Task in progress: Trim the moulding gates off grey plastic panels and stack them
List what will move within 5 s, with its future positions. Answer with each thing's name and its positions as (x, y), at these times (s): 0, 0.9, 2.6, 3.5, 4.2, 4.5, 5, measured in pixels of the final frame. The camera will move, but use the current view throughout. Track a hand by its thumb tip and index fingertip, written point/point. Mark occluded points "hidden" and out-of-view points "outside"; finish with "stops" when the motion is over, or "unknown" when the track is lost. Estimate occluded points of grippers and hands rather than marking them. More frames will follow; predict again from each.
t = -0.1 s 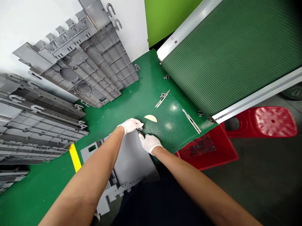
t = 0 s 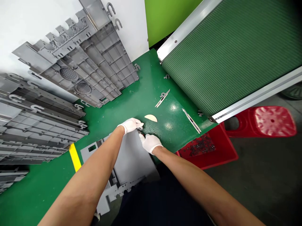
grey plastic panel: (125, 166) (123, 165) (80, 195) (47, 222) (47, 223) (55, 217) (53, 220)
red and black cutting pliers: (142, 134) (140, 132) (162, 134) stops
cream-handled trimming knife: (192, 121) (192, 121) hidden (21, 151) (22, 153) (24, 155) (25, 156)
left hand: (145, 125)/(142, 129) (144, 125)/(141, 128) (8, 120)/(19, 134) outside/(1, 157) outside outside/(7, 153) outside/(5, 153)

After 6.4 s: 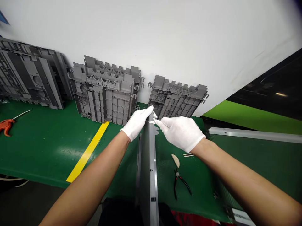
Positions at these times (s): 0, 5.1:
grey plastic panel: (148, 171) (167, 176)
cream-handled trimming knife: (156, 122) (228, 215)
left hand: (154, 108)/(157, 117) (166, 113)/(163, 114)
right hand: (157, 123)/(165, 130) (227, 185)/(217, 189)

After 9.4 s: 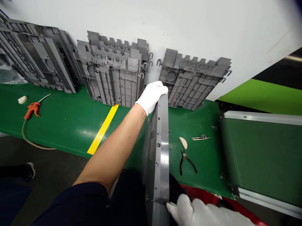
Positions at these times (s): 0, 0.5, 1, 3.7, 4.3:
cream-handled trimming knife: hidden hidden (183, 155) (164, 102) (161, 110)
left hand: (169, 92)/(160, 92) (171, 91)/(159, 92) (168, 90)/(159, 93) (163, 88)/(169, 88) (164, 85)/(168, 88)

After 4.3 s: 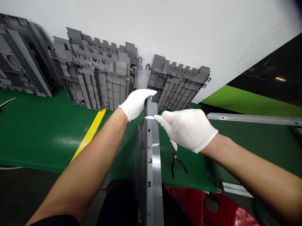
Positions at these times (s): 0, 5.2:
grey plastic panel: (150, 162) (110, 132)
red and black cutting pliers: (176, 161) (178, 187)
cream-handled trimming knife: (154, 118) (199, 157)
right hand: (157, 120)/(171, 125) (186, 193)/(182, 188)

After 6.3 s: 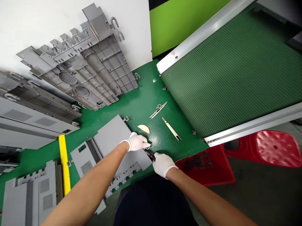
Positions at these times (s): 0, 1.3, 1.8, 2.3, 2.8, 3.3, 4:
grey plastic panel: (109, 157) (106, 157) (107, 157) (106, 157) (108, 151) (106, 158) (104, 169)
red and black cutting pliers: (151, 155) (150, 152) (150, 152) (159, 159) (171, 168) (153, 156) (131, 142)
left hand: (151, 144)/(144, 148) (151, 144)/(146, 148) (150, 144)/(147, 147) (151, 144)/(147, 147) (169, 135)/(167, 131) unknown
right hand: (155, 162)/(156, 160) (148, 155)/(155, 159) (149, 153)/(154, 160) unknown

